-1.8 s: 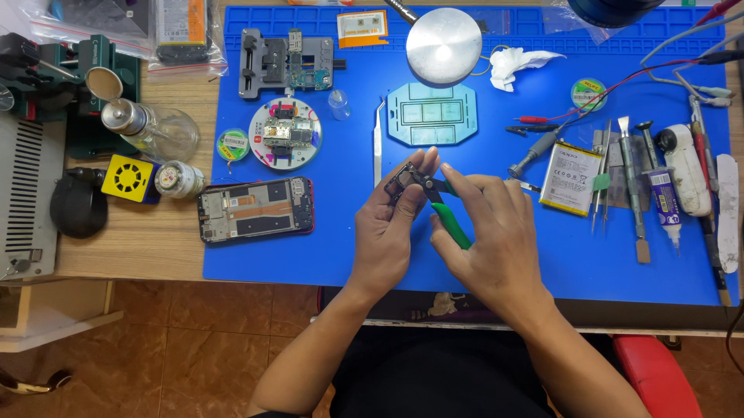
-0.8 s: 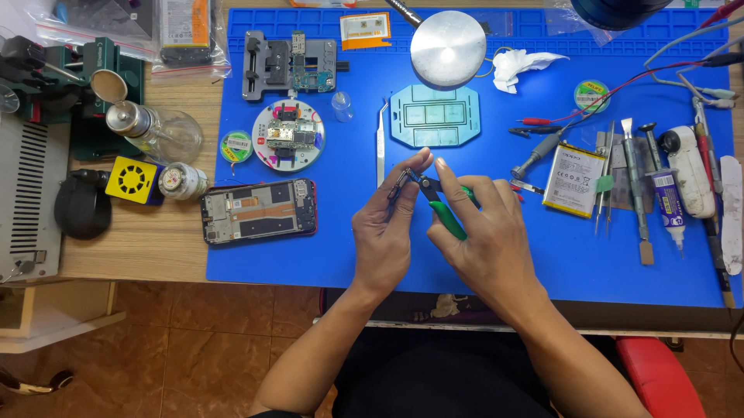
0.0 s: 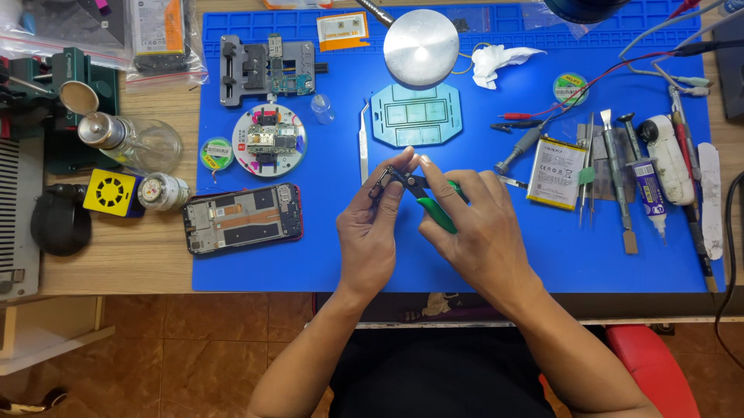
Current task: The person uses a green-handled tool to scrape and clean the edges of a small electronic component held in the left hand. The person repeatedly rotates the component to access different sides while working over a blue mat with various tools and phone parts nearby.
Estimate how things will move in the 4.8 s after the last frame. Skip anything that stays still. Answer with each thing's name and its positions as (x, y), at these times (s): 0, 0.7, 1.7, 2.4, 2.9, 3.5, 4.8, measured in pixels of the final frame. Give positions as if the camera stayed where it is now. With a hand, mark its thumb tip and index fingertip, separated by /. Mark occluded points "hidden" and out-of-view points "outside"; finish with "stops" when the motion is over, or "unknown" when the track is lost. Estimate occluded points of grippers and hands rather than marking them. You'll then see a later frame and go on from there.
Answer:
green-handled flush cutters: (427, 194) (438, 202) (459, 280) (459, 274) (453, 267) (448, 258) (446, 245)
small phone circuit board: (380, 186) (394, 192) (412, 275) (411, 263) (409, 263) (404, 256) (400, 243)
left hand: (399, 184)/(406, 152) (412, 196)/(417, 162) (424, 277)/(433, 242) (429, 267)/(435, 233) (426, 266)/(433, 233) (423, 259)/(425, 224) (415, 247)/(421, 214)
right hand: (432, 205)/(421, 158) (443, 210)/(434, 172) (464, 287)/(458, 249) (464, 282)/(459, 244) (461, 276)/(454, 238) (456, 265)/(449, 230) (454, 249)/(442, 220)

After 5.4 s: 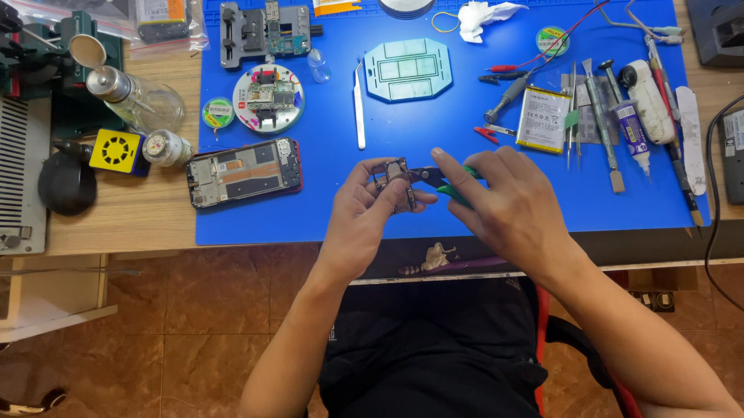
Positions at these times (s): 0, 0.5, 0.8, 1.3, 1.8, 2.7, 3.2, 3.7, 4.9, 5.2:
green-handled flush cutters: (445, 181) (440, 178) (434, 181) (431, 171) (430, 164) (430, 161) (439, 165) (440, 165) (430, 160) (428, 159)
small phone circuit board: (395, 183) (390, 175) (388, 176) (386, 168) (385, 161) (384, 161) (388, 168) (390, 167) (384, 161) (383, 158)
left hand: (400, 183)/(404, 161) (407, 179)/(408, 160) (406, 173)/(410, 160) (404, 163)/(407, 157) (403, 157)/(404, 154) (403, 154)/(405, 151) (393, 162)/(407, 148) (394, 162)/(410, 150) (406, 157)/(404, 152) (404, 153)/(409, 142)
right hand: (457, 181)/(436, 154) (448, 185)/(433, 148) (438, 187)/(420, 139) (430, 176)/(436, 142) (426, 167)/(434, 139) (417, 168)/(425, 125) (443, 180)/(426, 142) (445, 175)/(435, 135) (433, 158)/(441, 143) (427, 168)/(442, 145)

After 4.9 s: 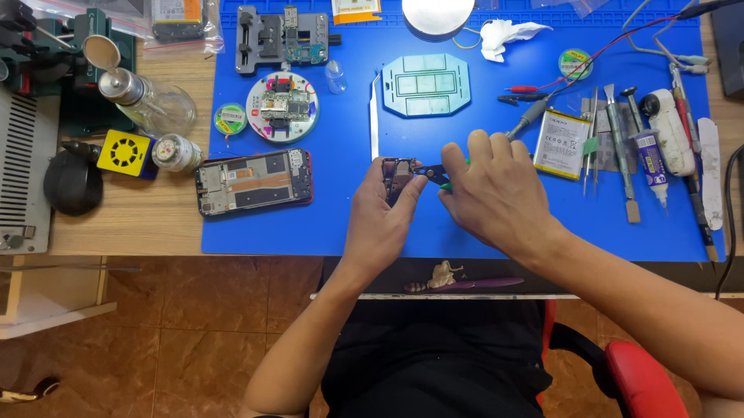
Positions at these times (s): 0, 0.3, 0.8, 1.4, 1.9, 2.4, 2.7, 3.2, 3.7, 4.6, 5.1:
green-handled flush cutters: (444, 178) (443, 177) (444, 181) (445, 180) (444, 176) (447, 175) (450, 174) (451, 177) (453, 178) (454, 184) (457, 186)
small phone circuit board: (399, 178) (398, 176) (400, 180) (403, 177) (403, 175) (403, 176) (404, 177) (407, 182) (405, 185) (406, 189) (406, 193)
left hand: (422, 176)/(419, 170) (421, 172)/(425, 161) (417, 176)/(423, 164) (412, 177)/(422, 155) (415, 175)/(421, 153) (416, 174)/(423, 157) (417, 173)/(426, 160) (421, 178)/(428, 168) (417, 184)/(426, 170) (417, 191)/(426, 181) (417, 196)/(427, 185)
right hand: (447, 175)/(457, 162) (441, 186)/(458, 164) (441, 192)/(462, 169) (444, 189)/(462, 165) (441, 185)/(460, 168) (446, 180)/(463, 163) (451, 178)/(467, 158) (448, 181)/(466, 160) (452, 181)/(466, 159) (456, 183)/(468, 159) (461, 184)/(469, 161)

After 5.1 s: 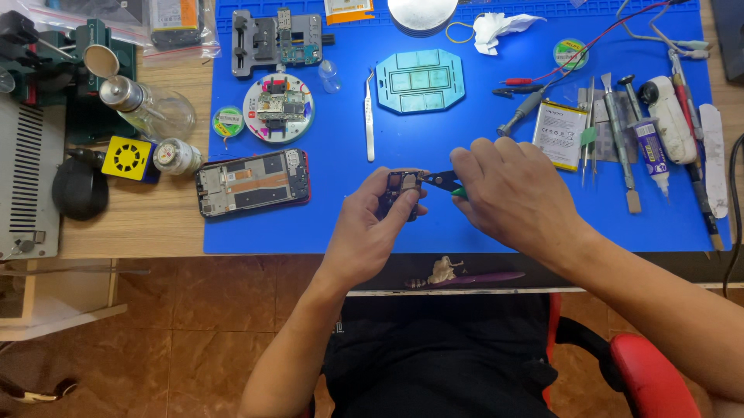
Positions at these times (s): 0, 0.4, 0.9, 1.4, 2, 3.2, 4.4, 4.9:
green-handled flush cutters: (453, 182) (454, 181) (468, 181) (476, 177) (451, 176) (470, 193) (473, 171) (474, 166)
small phone circuit board: (402, 190) (403, 189) (402, 191) (391, 178) (412, 166) (409, 176) (416, 168) (418, 169)
left hand: (413, 193)/(423, 182) (414, 192)/(425, 180) (415, 186)/(424, 170) (393, 172)/(402, 144) (414, 162)/(417, 133) (418, 177)/(421, 150) (420, 178)/(409, 149) (425, 180)/(414, 155)
right hand: (458, 180)/(465, 157) (463, 179)/(463, 158) (459, 191)/(471, 162) (469, 209)/(465, 154) (448, 194)/(455, 139) (457, 202)/(450, 186) (475, 166)/(466, 135) (475, 165)/(467, 132)

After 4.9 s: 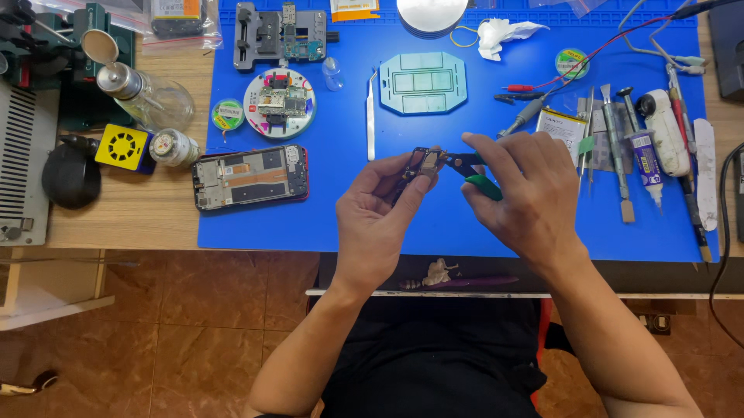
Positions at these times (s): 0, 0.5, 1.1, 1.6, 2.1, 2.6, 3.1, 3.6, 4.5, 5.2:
green-handled flush cutters: (474, 171) (472, 169) (464, 168) (468, 174) (483, 202) (476, 194) (475, 194) (479, 204) (457, 187) (482, 141)
small phone circuit board: (418, 171) (421, 169) (413, 171) (409, 176) (412, 196) (426, 179) (423, 186) (419, 193) (404, 186) (405, 125)
left hand: (425, 182)/(415, 157) (429, 183)/(422, 159) (422, 179)/(413, 157) (415, 176)/(411, 145) (407, 198)/(423, 165) (431, 182)/(418, 163) (433, 191)/(425, 171) (434, 197)/(437, 179) (422, 178)/(425, 164) (411, 123)/(413, 103)
right hand: (475, 169)/(469, 136) (472, 162)/(463, 135) (461, 159)/(457, 147) (465, 163)/(457, 143) (484, 193)/(477, 159) (472, 201)/(484, 142) (462, 198)/(470, 148) (478, 208)/(464, 155) (455, 182)/(451, 147) (482, 146)/(461, 115)

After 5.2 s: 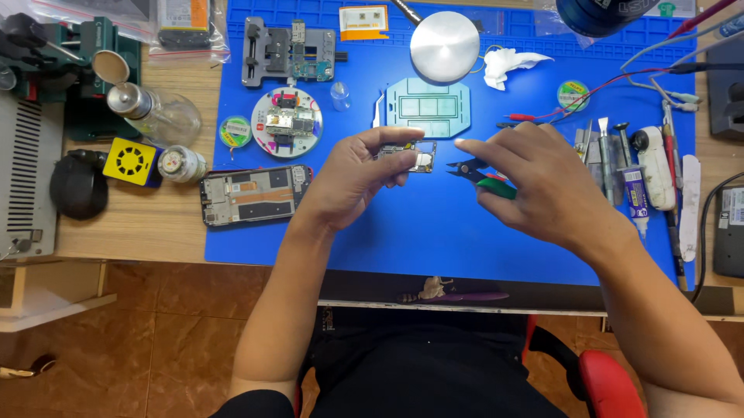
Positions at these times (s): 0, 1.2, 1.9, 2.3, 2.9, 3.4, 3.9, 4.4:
green-handled flush cutters: (481, 175) (477, 172) (469, 177) (468, 180) (477, 182) (476, 193) (477, 201) (479, 220)
small phone circuit board: (408, 157) (416, 167) (429, 172) (429, 177) (426, 162) (442, 167) (453, 185) (456, 181)
left hand: (414, 157)/(417, 134) (422, 168)/(427, 143) (431, 171)/(442, 142) (427, 167)/(444, 147) (424, 165)/(431, 148) (437, 176)/(429, 167) (469, 217)/(453, 165) (473, 224)/(464, 184)
right hand: (481, 178)/(463, 150) (477, 178)/(472, 139) (465, 181)/(470, 140) (461, 183)/(464, 145) (467, 178)/(470, 142) (461, 191)/(463, 156) (457, 198)/(463, 155) (462, 224)/(456, 190)

